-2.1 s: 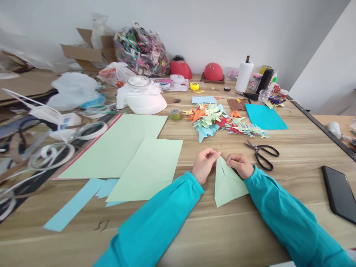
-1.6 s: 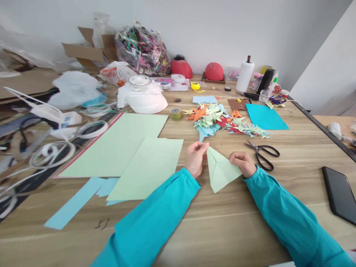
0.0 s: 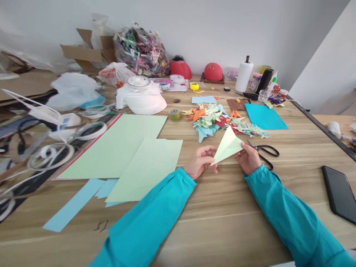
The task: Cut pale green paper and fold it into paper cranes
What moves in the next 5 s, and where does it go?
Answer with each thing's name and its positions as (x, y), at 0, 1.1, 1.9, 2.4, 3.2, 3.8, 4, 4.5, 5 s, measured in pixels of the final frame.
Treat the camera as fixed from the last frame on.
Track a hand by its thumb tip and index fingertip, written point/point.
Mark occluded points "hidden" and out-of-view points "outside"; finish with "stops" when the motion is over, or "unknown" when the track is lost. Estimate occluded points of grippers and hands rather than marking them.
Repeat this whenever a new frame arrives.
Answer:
folded pale green paper: (228, 146) (208, 145) (201, 141) (202, 141) (206, 142) (218, 142) (219, 141) (221, 153) (222, 151)
left hand: (218, 160)/(219, 153) (225, 153)/(221, 159) (218, 147)/(215, 149) (220, 148)/(218, 151) (224, 153)/(220, 154) (223, 158)/(222, 160) (214, 154)/(214, 155) (216, 160)/(221, 163) (215, 159)/(216, 161)
right hand: (240, 142)/(241, 147) (222, 162)/(223, 171) (221, 159)/(225, 172) (220, 159)/(224, 169) (226, 155)/(226, 165) (229, 156)/(227, 153) (229, 158)/(227, 159) (228, 157)/(223, 159) (227, 160)/(224, 161)

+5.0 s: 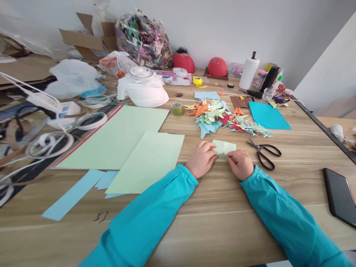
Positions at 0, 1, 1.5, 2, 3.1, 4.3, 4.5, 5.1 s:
left hand: (216, 156)/(217, 158) (217, 154)/(215, 158) (217, 155)/(214, 158) (217, 155)/(215, 157) (218, 155)/(221, 152) (216, 160)/(225, 156) (220, 164)/(225, 157) (222, 170)/(225, 158)
right hand: (228, 157)/(226, 158) (227, 152)/(232, 160) (228, 153)/(233, 160) (228, 153)/(233, 160) (227, 154)/(234, 161) (228, 154)/(233, 160) stops

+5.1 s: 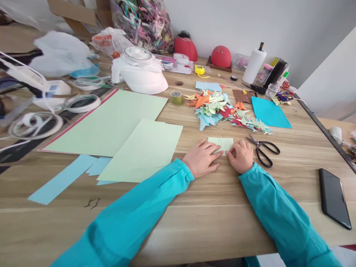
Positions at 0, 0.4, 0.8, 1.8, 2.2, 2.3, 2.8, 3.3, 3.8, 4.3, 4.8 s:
left hand: (220, 165)/(223, 153) (220, 166)/(223, 153) (221, 167)/(223, 154) (207, 156)/(215, 159) (216, 154)/(217, 150) (217, 154)/(218, 150) (216, 151)/(219, 150) (218, 153)/(220, 154) stops
right hand: (228, 152)/(231, 153) (229, 152)/(231, 149) (228, 152)/(230, 149) (229, 153)/(230, 149) (229, 152)/(229, 148) (229, 151)/(228, 147) (227, 149)/(222, 148) (221, 153)/(216, 155) (222, 154)/(217, 157) (223, 155)/(222, 159) (223, 155)/(220, 156)

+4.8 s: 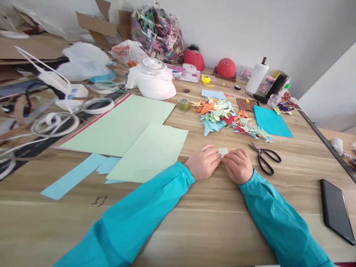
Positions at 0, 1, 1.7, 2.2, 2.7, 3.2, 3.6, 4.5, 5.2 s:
left hand: (221, 160)/(221, 160) (221, 160)/(225, 158) (222, 162)/(221, 163) (218, 159)/(220, 160) (217, 155)/(221, 154) (220, 151)/(215, 150) (217, 149)/(217, 148) (220, 156)/(224, 153) (224, 155)/(222, 158)
right hand: (226, 160)/(222, 162) (227, 159)/(224, 162) (225, 161)/(220, 163) (230, 159)/(222, 160) (226, 160)/(231, 149) (230, 153)/(232, 146) (229, 155)/(229, 150) (231, 157)/(229, 152) (238, 152)/(227, 159)

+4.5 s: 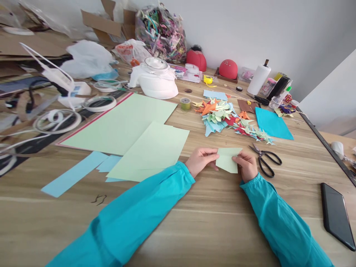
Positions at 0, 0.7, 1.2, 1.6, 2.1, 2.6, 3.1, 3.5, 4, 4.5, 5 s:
folded pale green paper: (228, 159) (229, 155) (227, 155) (228, 159) (226, 165) (228, 159) (229, 158) (225, 154) (221, 149) (224, 152) (227, 154)
left hand: (222, 157)/(225, 154) (225, 156)/(223, 159) (225, 155)/(223, 157) (226, 158)/(225, 161) (228, 161)/(225, 164) (227, 157)/(223, 163) (228, 158)/(224, 159) (226, 156)/(219, 154) (221, 151)/(214, 150) (222, 151)/(220, 150) (226, 160)/(222, 152)
right hand: (232, 158)/(230, 154) (239, 154)/(228, 160) (227, 157)/(226, 160) (226, 159)/(227, 155) (225, 160)/(227, 160) (223, 164)/(225, 161) (223, 163)/(226, 167) (225, 159)/(229, 166) (233, 152)/(234, 167) (229, 155)/(230, 169) (226, 158)/(228, 165)

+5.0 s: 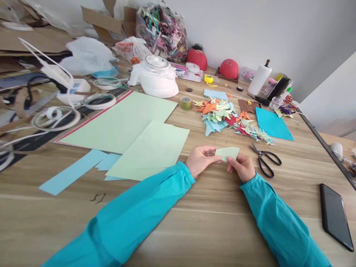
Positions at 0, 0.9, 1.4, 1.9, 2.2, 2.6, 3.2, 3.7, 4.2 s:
folded pale green paper: (227, 154) (224, 157) (222, 161) (225, 157) (225, 154) (226, 154) (226, 154) (228, 151) (227, 151)
left hand: (226, 160)/(222, 151) (226, 157)/(223, 155) (225, 153)/(216, 166) (225, 151)/(220, 161) (218, 145)/(221, 157) (222, 152)/(219, 159) (219, 146)/(215, 161) (220, 146)/(218, 158) (219, 148)/(219, 150)
right hand: (226, 158)/(228, 165) (222, 164)/(225, 170) (219, 167)/(219, 170) (222, 164)/(223, 168) (224, 160)/(225, 166) (224, 160)/(227, 167) (224, 159)/(226, 167) (227, 156)/(226, 164) (234, 156)/(223, 162)

